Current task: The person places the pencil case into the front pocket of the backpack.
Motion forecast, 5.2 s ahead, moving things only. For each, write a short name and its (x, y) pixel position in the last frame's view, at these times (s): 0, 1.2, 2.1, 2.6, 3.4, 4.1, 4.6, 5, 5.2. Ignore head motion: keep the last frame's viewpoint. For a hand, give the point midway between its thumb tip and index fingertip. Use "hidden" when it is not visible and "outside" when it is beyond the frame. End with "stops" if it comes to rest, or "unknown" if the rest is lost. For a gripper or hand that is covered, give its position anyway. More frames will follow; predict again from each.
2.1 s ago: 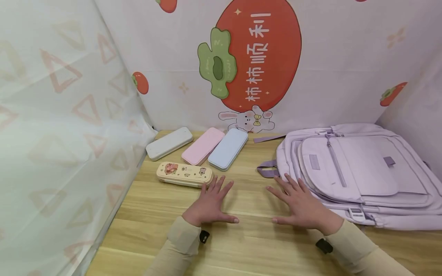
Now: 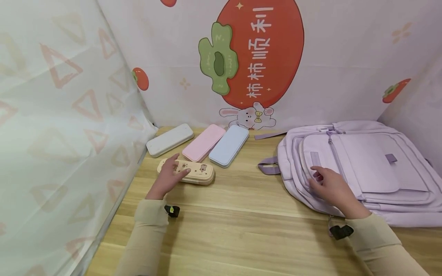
cream cartoon pencil case: (186, 171) (186, 171) (185, 173) (183, 174) (189, 172) (191, 147) (194, 140) (194, 139) (200, 140)
left hand: (183, 162) (164, 164) (164, 169) (160, 168) (161, 167) (165, 156) (171, 155) (173, 157) (177, 158)

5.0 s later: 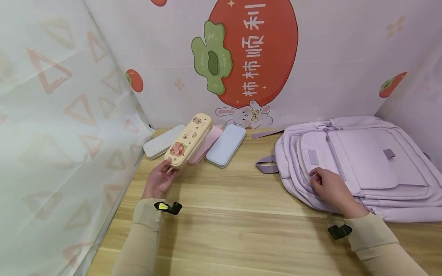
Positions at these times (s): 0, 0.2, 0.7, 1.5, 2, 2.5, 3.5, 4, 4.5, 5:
cream cartoon pencil case: (189, 140) (196, 141) (208, 143) (225, 146) (240, 150) (262, 155) (303, 163) (311, 168) (316, 168) (315, 170)
left hand: (169, 159) (173, 160) (183, 160) (197, 155) (211, 156) (231, 157) (274, 157) (283, 163) (286, 162) (287, 163)
right hand: (313, 179) (313, 179) (318, 176) (337, 165) (356, 160) (376, 158) (387, 161) (384, 162) (372, 161) (352, 163)

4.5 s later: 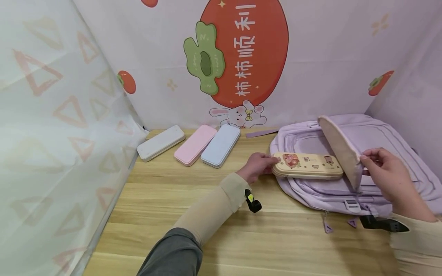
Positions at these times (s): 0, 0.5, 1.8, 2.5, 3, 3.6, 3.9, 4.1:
cream cartoon pencil case: (308, 166) (308, 167) (309, 173) (314, 176) (316, 178) (324, 178) stops
left hand: (280, 160) (280, 161) (292, 168) (309, 173) (315, 175) (315, 179) stops
right hand: (362, 157) (343, 160) (330, 169) (328, 167) (326, 169) (337, 165) (340, 164) (350, 164)

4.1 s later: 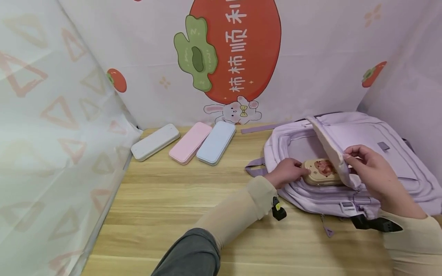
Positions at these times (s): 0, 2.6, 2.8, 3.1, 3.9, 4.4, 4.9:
cream cartoon pencil case: (323, 172) (306, 181) stops
lilac backpack: (348, 164) (332, 173) stops
left hand: (311, 174) (204, 153) (196, 152) (178, 152) (145, 140) (140, 140) (139, 142)
right hand: (346, 156) (359, 164) (363, 165) unknown

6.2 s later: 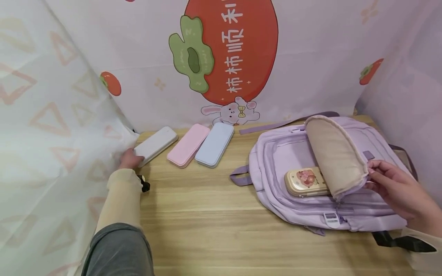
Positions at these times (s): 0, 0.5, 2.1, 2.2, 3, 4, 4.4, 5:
white pencil case: (155, 146) (152, 149) (144, 146) (144, 144) (156, 138) (186, 131) (200, 131) (216, 130)
left hand: (135, 154) (135, 161) (124, 155) (124, 154) (132, 148) (158, 134) (172, 131) (188, 130)

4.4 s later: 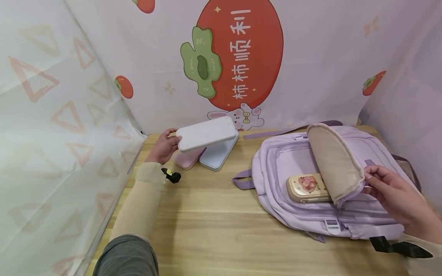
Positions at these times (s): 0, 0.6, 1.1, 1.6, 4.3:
white pencil case: (207, 133) (222, 133) (240, 136) (259, 145) (297, 160)
left hand: (180, 133) (195, 132) (213, 132) (231, 139) (284, 154)
right hand: (366, 175) (366, 176) (366, 176) (366, 175) (343, 172)

